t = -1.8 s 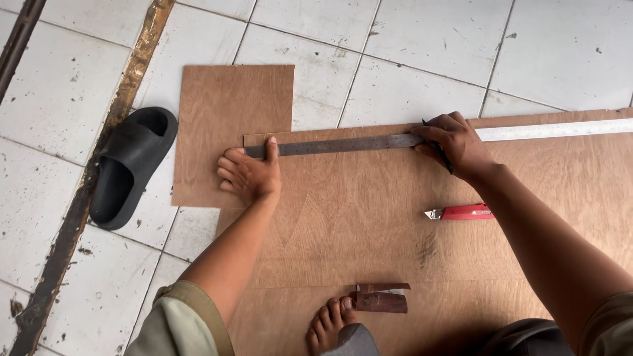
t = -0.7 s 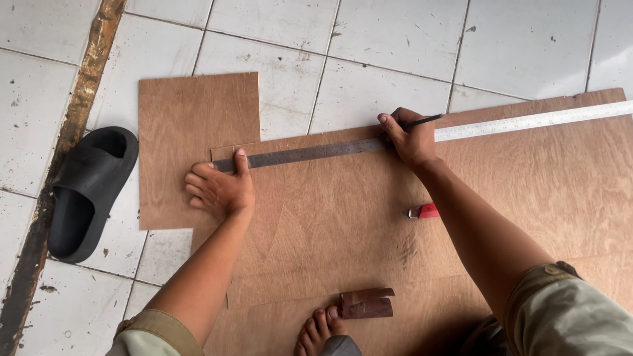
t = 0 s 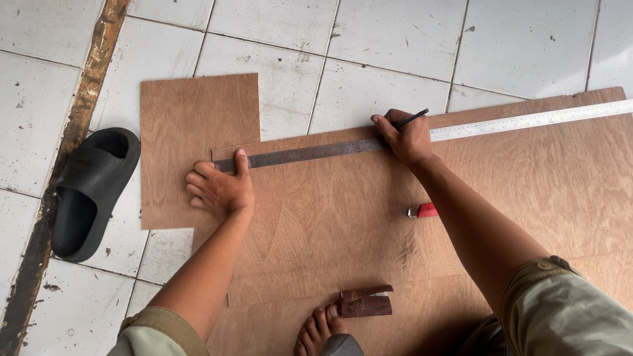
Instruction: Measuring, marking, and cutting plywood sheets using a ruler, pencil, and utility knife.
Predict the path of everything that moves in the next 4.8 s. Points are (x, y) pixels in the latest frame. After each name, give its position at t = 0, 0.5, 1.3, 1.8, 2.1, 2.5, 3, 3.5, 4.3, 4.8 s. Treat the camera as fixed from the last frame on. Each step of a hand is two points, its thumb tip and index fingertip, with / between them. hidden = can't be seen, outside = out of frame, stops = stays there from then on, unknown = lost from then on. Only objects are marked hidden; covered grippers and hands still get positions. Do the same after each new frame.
long steel ruler: (439, 133) (439, 133) (427, 157) (418, 165) (355, 149) (342, 185) (334, 205) (330, 194) (346, 197) (341, 189)
black pencil: (408, 120) (406, 124) (437, 159) (408, 169) (342, 151) (308, 137) (322, 173) (356, 237) (373, 241) (372, 235)
red utility knife: (426, 211) (426, 211) (426, 211) (372, 152) (397, 124) (384, 139) stops
long plywood sheet: (435, 193) (435, 193) (418, 201) (350, 148) (353, 146) (359, 154) (353, 164) (366, 152) stops
left hand: (244, 153)/(214, 167) (244, 154)/(215, 168) (365, 272)/(371, 232) (334, 221)/(325, 180) (358, 252)/(347, 199) (323, 258)/(328, 218) (326, 266)/(332, 241) (324, 216)/(315, 185) (328, 174)/(304, 137) (330, 175)/(301, 134)
right hand: (374, 117)/(382, 134) (372, 119)/(381, 135) (420, 166)/(423, 149) (383, 169)/(384, 145) (333, 148)/(329, 125) (298, 133)/(299, 110) (315, 171)/(317, 147) (351, 246)/(342, 217) (364, 258)/(347, 218) (368, 251)/(349, 210)

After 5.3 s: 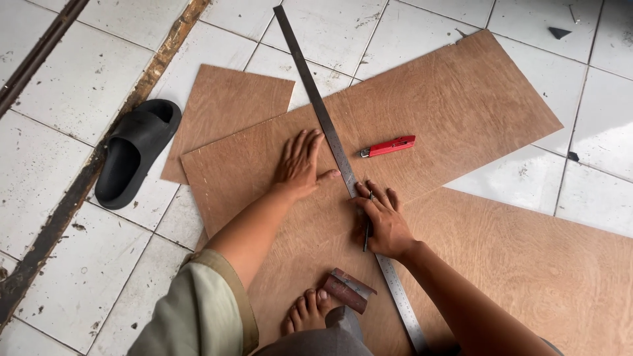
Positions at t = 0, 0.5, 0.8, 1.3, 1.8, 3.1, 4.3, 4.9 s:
left hand: (339, 170)/(320, 132) (332, 160)/(315, 126) stops
right hand: (363, 236)/(353, 200) (353, 227)/(354, 188) (355, 230)/(353, 197) (354, 236)/(348, 205) stops

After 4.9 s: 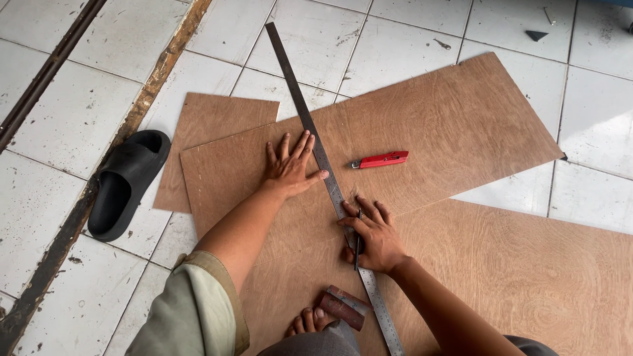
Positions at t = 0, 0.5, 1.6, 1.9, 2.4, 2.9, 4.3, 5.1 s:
long steel ruler: (334, 193) (335, 192) (334, 195) (333, 191) (329, 189) (329, 191) (331, 191) (325, 176)
black pencil: (357, 239) (357, 239) (356, 241) (364, 250) (366, 258) (364, 258) (460, 251) (460, 251)
red utility knife: (381, 160) (381, 160) (381, 160) (381, 160) (381, 160) (381, 160) (367, 162) (318, 121)
left hand: (324, 171)/(311, 136) (323, 171)/(311, 136) (324, 172)/(311, 138) (327, 174)/(310, 137) (328, 187)/(309, 137) (328, 188)/(309, 138) (331, 191)/(310, 144) (332, 191)/(313, 144)
right hand: (350, 255)/(340, 223) (349, 255)/(340, 223) (350, 256)/(339, 226) (347, 257)/(347, 234) (340, 266)/(358, 245) (339, 268)/(358, 247) (385, 179)/(378, 156) (322, 127)/(326, 132)

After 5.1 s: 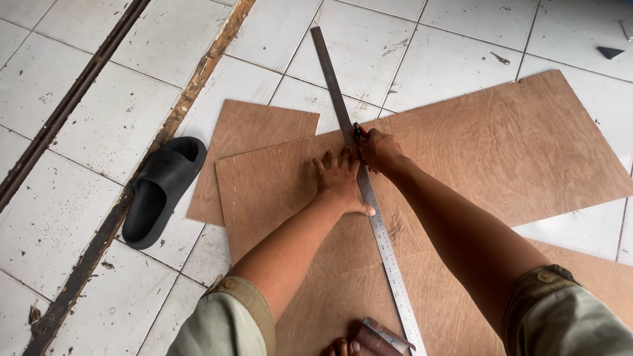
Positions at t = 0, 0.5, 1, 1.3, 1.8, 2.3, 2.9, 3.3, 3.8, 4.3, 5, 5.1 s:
long steel ruler: (367, 196) (370, 191) (371, 204) (371, 211) (371, 218) (379, 209) (378, 195) (376, 190) (379, 193) (379, 193) (383, 207) (381, 211)
red utility knife: (363, 136) (362, 134) (377, 182) (386, 216) (401, 278) (430, 205) (371, 129) (369, 127) (374, 141) (402, 220) (408, 236) (383, 225)
left hand: (373, 213)/(355, 160) (376, 215)/(355, 164) (373, 212)/(353, 163) (373, 216)/(352, 169) (371, 216)/(350, 170) (374, 244)/(364, 195) (378, 265)/(383, 218) (379, 261)/(382, 213) (377, 263)/(374, 217) (379, 261)/(375, 216) (320, 215)/(293, 194) (270, 207)/(237, 203)
right hand: (364, 141)/(367, 146) (363, 155)/(371, 148) (382, 189)/(386, 193) (393, 222)/(396, 228) (402, 287)/(408, 291) (427, 214)/(421, 222) (370, 136)/(377, 148) (368, 137)/(374, 145) (377, 151)/(383, 156) (403, 226)/(413, 234) (397, 256)/(412, 245) (374, 249)/(394, 230)

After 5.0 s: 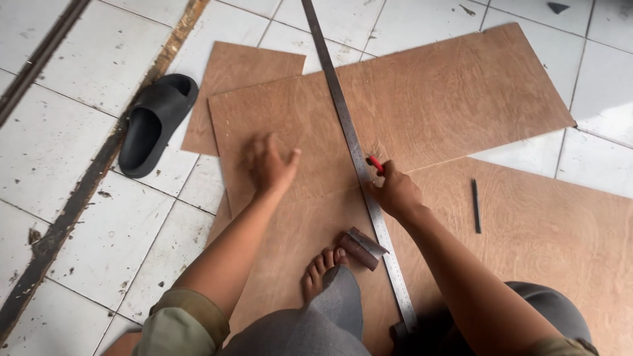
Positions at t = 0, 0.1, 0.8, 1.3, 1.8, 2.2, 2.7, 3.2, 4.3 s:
long steel ruler: (356, 153) (354, 157) (373, 151) (378, 146) (540, 85) (506, 143) (513, 195) (507, 201) (507, 201)
black pencil: (476, 206) (476, 206) (476, 206) (476, 206) (476, 206) (476, 206) (476, 206) (476, 206) (440, 187)
red utility knife: (377, 165) (355, 158) (379, 136) (377, 129) (503, 54) (507, 128) (512, 183) (502, 180) (434, 243)
long plywood sheet: (386, 120) (387, 123) (462, 101) stops
square plywood piece: hidden hidden (281, 110) (268, 121) (337, 128) (347, 134) (356, 135) stops
left hand: (300, 151)/(275, 133) (253, 148)/(221, 144) (222, 74)/(223, 70) (221, 166)/(225, 161) (324, 183)/(331, 188) (330, 196)/(318, 164) (318, 180)/(281, 167) (315, 163)/(280, 167) (312, 161)/(284, 164)
right hand: (367, 183)/(380, 177) (348, 180)/(365, 165) (364, 158)/(382, 148) (372, 146)/(377, 143) (506, 55)/(514, 76) (495, 135)/(505, 148) (508, 190)/(522, 197) (496, 188)/(506, 187) (435, 190)/(454, 170)

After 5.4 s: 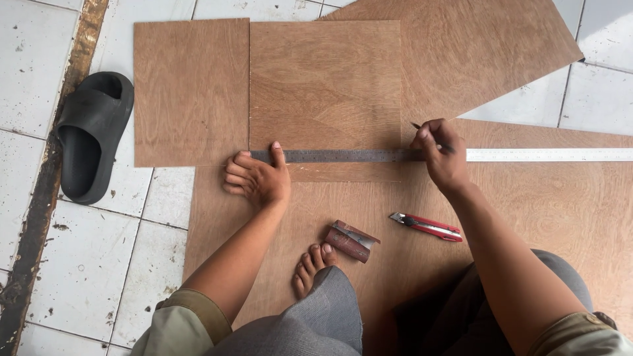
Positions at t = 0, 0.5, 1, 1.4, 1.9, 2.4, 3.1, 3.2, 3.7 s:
long steel ruler: (494, 155) (487, 155) (486, 157) (485, 158) (486, 158) (495, 166) (506, 172) (506, 172) (505, 143)
black pencil: (431, 137) (410, 131) (407, 133) (406, 134) (406, 137) (362, 224) (446, 167) (440, 170) (464, 139)
square plywood piece: (325, 100) (325, 100) (325, 100) (325, 100) (325, 100) (325, 100) (325, 100) (326, 115) (329, 137)
curled brown sandpaper: (350, 241) (350, 241) (350, 241) (350, 241) (350, 241) (352, 246) (555, 125) stops
left hand: (279, 145)/(251, 153) (279, 144)/(252, 151) (279, 145)/(253, 152) (279, 145)/(253, 152) (278, 147)/(252, 154) (284, 162)/(258, 156) (364, 217)/(357, 192) (363, 219)/(358, 195) (345, 197)/(337, 164)
right hand: (422, 130)/(417, 133) (393, 136)/(390, 140) (389, 138)/(388, 144) (388, 139)/(387, 145) (389, 142)/(386, 146) (358, 234)/(361, 227) (416, 179)/(426, 160) (417, 176)/(424, 167) (430, 140)/(435, 117)

